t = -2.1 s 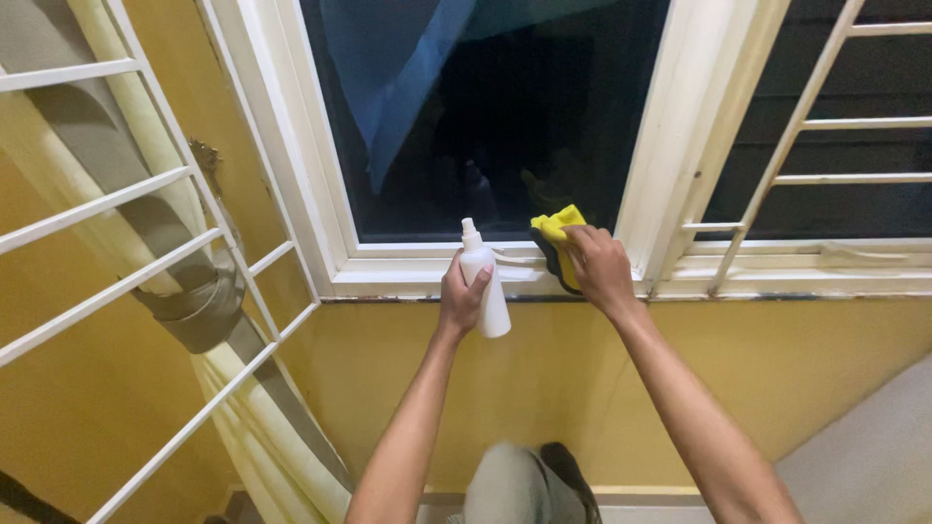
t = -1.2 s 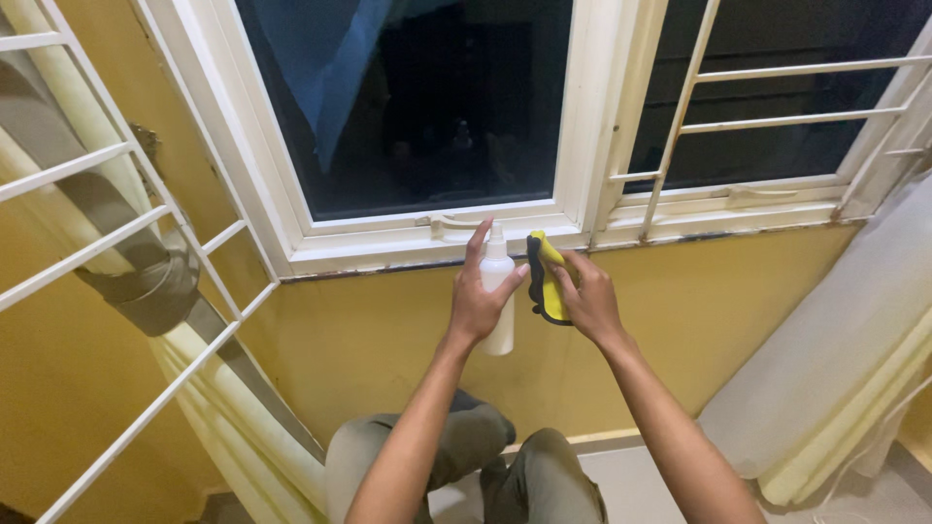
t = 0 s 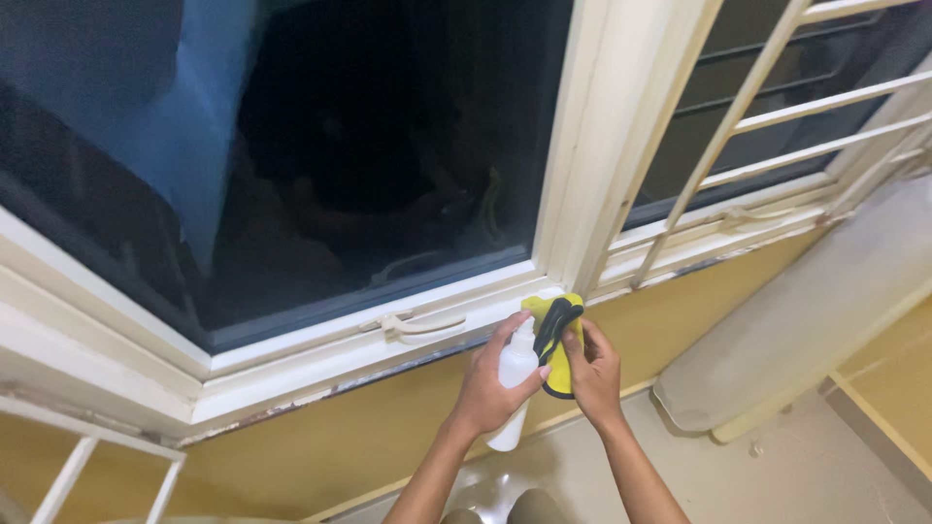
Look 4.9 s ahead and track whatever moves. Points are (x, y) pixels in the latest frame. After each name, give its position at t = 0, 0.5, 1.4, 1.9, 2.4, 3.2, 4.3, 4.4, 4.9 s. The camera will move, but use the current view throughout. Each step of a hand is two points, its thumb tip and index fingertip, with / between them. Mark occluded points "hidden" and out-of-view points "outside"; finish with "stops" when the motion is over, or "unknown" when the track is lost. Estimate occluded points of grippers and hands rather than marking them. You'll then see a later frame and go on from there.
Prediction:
white spray bottle: (515, 378) (541, 356) (633, 377) (658, 362) (728, 321) (778, 269) (798, 194) (801, 189) (777, 192)
yellow cloth with dark edging: (555, 342) (585, 328) (680, 370) (693, 359) (753, 319) (799, 265) (807, 190) (815, 179) (772, 172)
left hand: (545, 373)/(526, 312) (578, 346)/(562, 283) (675, 378)/(676, 311) (698, 362)/(694, 298) (766, 320)/(755, 265) (810, 266)/(800, 222) (824, 186)/(804, 151) (827, 179)/(801, 145) (794, 174)/(747, 149)
right hand: (567, 334)/(562, 321) (589, 313)/(585, 306) (682, 351)/(678, 342) (695, 340)/(689, 333) (755, 304)/(746, 302) (802, 253)/(791, 252) (807, 179)/(798, 180) (814, 169)/(805, 167) (772, 163)/(756, 162)

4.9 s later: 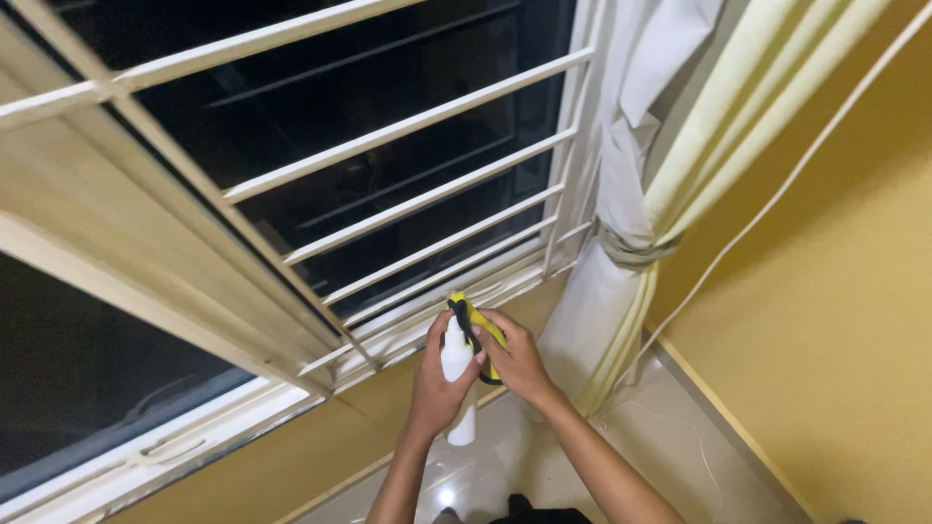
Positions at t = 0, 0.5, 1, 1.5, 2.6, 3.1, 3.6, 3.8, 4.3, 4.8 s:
white spray bottle: (459, 378) (386, 420) (413, 410) (501, 372) (490, 239) (354, 189) hidden hidden hidden outside
yellow cloth with dark edging: (481, 336) (414, 371) (434, 356) (507, 288) outside outside outside outside outside outside
left hand: (481, 358)/(451, 312) (409, 395)/(377, 347) (435, 383)/(392, 337) (513, 338)/(459, 306) (504, 167)/outside (338, 55)/outside unknown
right hand: (476, 329)/(474, 316) (407, 365)/(407, 347) (426, 350)/(421, 330) (506, 279)/(497, 262) outside outside outside outside outside outside

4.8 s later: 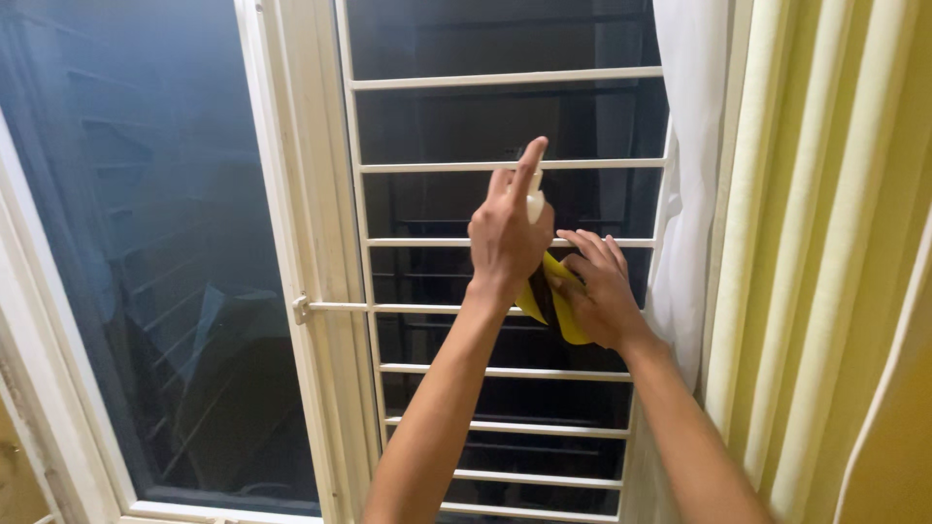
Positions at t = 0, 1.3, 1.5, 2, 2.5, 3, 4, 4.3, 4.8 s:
white spray bottle: (530, 218) (340, 277) (373, 298) (572, 304) (568, 365) (492, 373) (386, 443) (485, 448) (543, 450)
yellow cloth with dark edging: (553, 297) (551, 327) (563, 348) (607, 373) (609, 403) (588, 422) (562, 481) (580, 496) (626, 510)
left hand: (537, 203)/(536, 142) (346, 255)/(320, 214) (377, 277)/(355, 234) (578, 287)/(582, 235) (577, 344)/(576, 300) (503, 350)/(487, 315) (390, 415)/(365, 391) (496, 424)/(486, 396) (554, 427)/(541, 393)
right hand: (558, 281)/(560, 273) (554, 316)/(558, 311) (566, 335)/(569, 330) (615, 359)/(613, 351) (618, 384)/(619, 371) (599, 404)/(602, 383) (566, 466)/(567, 458) (586, 478)/(591, 469) (635, 499)/(648, 497)

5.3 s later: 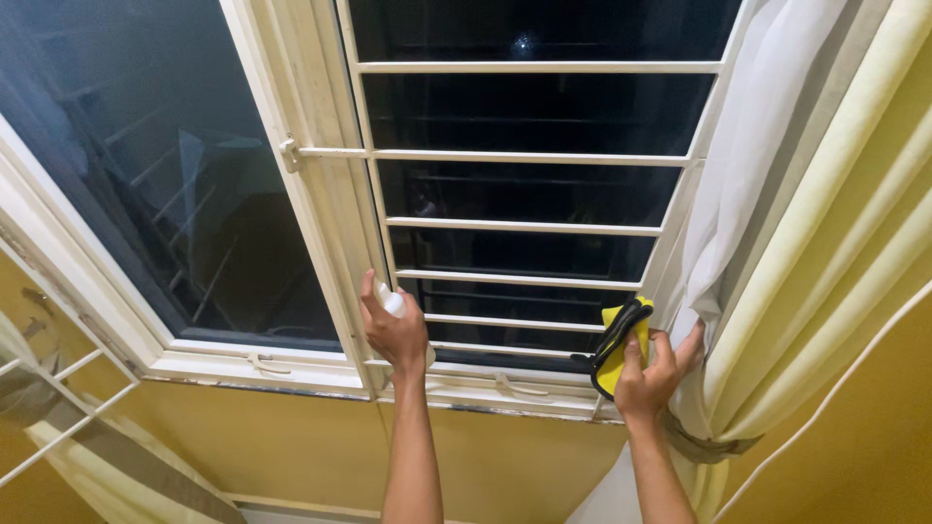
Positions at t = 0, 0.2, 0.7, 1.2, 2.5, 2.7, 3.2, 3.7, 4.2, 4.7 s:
white spray bottle: (400, 316) (422, 317) (573, 336) (506, 365) (419, 374) (426, 380) (592, 385) (573, 398) (422, 389) (558, 394)
yellow cloth with dark edging: (619, 345) (602, 353) (631, 362) (607, 381) (559, 420) (564, 415) (596, 443) (589, 439) (558, 440) (580, 450)
left hand: (399, 290)/(368, 270) (427, 296)/(399, 274) (583, 321)/(579, 290) (514, 347)/(502, 323) (423, 352)/(398, 333) (429, 357)/(406, 339) (603, 377)/(599, 343) (579, 390)/(573, 357) (423, 371)/(395, 358) (568, 388)/(556, 354)
right hand: (630, 336)/(641, 336) (610, 344)/(620, 343) (643, 350)/(653, 353) (617, 372)/(625, 374) (559, 405)/(567, 399) (570, 409)/(575, 404) (601, 426)/(607, 412) (594, 429)/(601, 423) (564, 430)/(571, 425) (588, 438)/(594, 433)

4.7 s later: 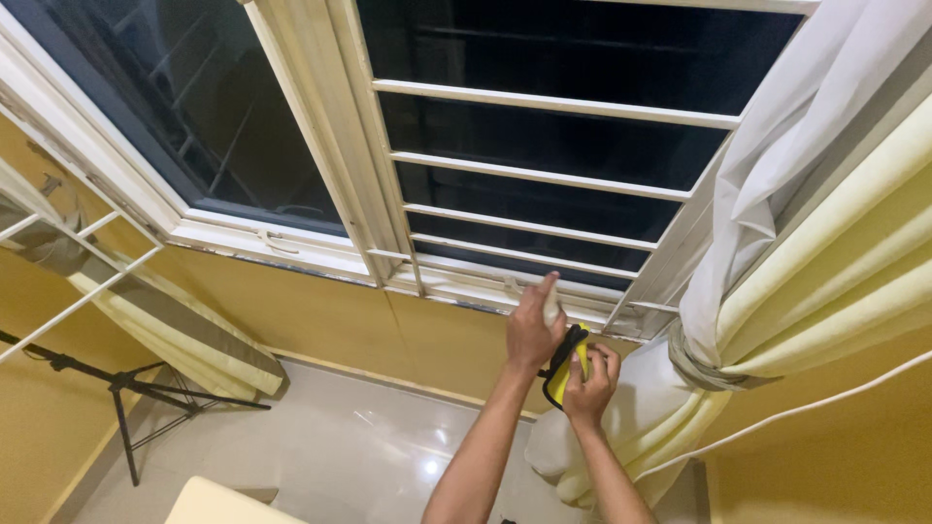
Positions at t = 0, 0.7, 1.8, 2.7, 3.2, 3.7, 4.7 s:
white spray bottle: (548, 313) (439, 318) (380, 326) (283, 239) (282, 244) (296, 239) (296, 239)
yellow cloth with dark edging: (566, 367) (588, 378) (432, 339) (348, 312) (328, 307) (332, 292) (417, 301)
left hand: (560, 308)/(552, 272) (433, 292)/(395, 282) (393, 320)/(353, 293) (297, 233)/(269, 217) (300, 247)/(254, 235) (322, 296)/(309, 281) (423, 304)/(384, 266)
right hand: (576, 356)/(583, 353) (596, 369)/(603, 367) (435, 329)/(440, 322) (350, 303)/(358, 299) (330, 296)/(337, 296) (351, 293)/(352, 292) (448, 283)/(435, 291)

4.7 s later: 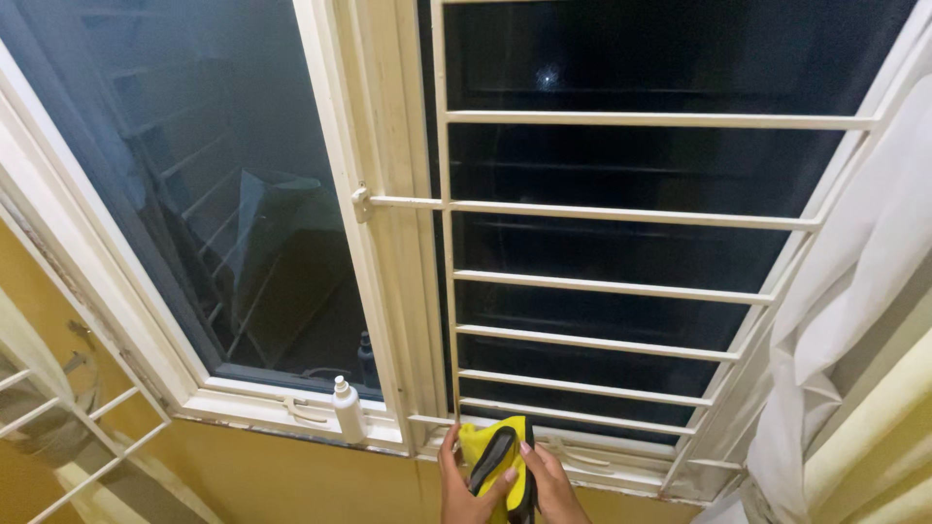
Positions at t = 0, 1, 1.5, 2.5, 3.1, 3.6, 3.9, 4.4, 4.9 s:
yellow cloth with dark edging: (497, 463) (452, 215) outside (572, 16) (606, 140) (606, 237) (602, 267) (541, 149) (512, 124)
left hand: (510, 469)/(461, 422) (521, 207)/(472, 173) (663, 10)/outside outside (590, 146)/(545, 106) (582, 218)/(566, 194) (565, 245)/(571, 226) (476, 141)/(473, 127) (557, 146)/(502, 127)
right hand: (528, 439)/(509, 447) (727, 184)/(739, 157) (686, 78)/(696, 95) (602, 135)/(634, 104) (638, 150)/(615, 135) (677, 174)/(652, 170) (639, 188)/(621, 192) (676, 133)/(691, 133) (664, 119)/(695, 80)

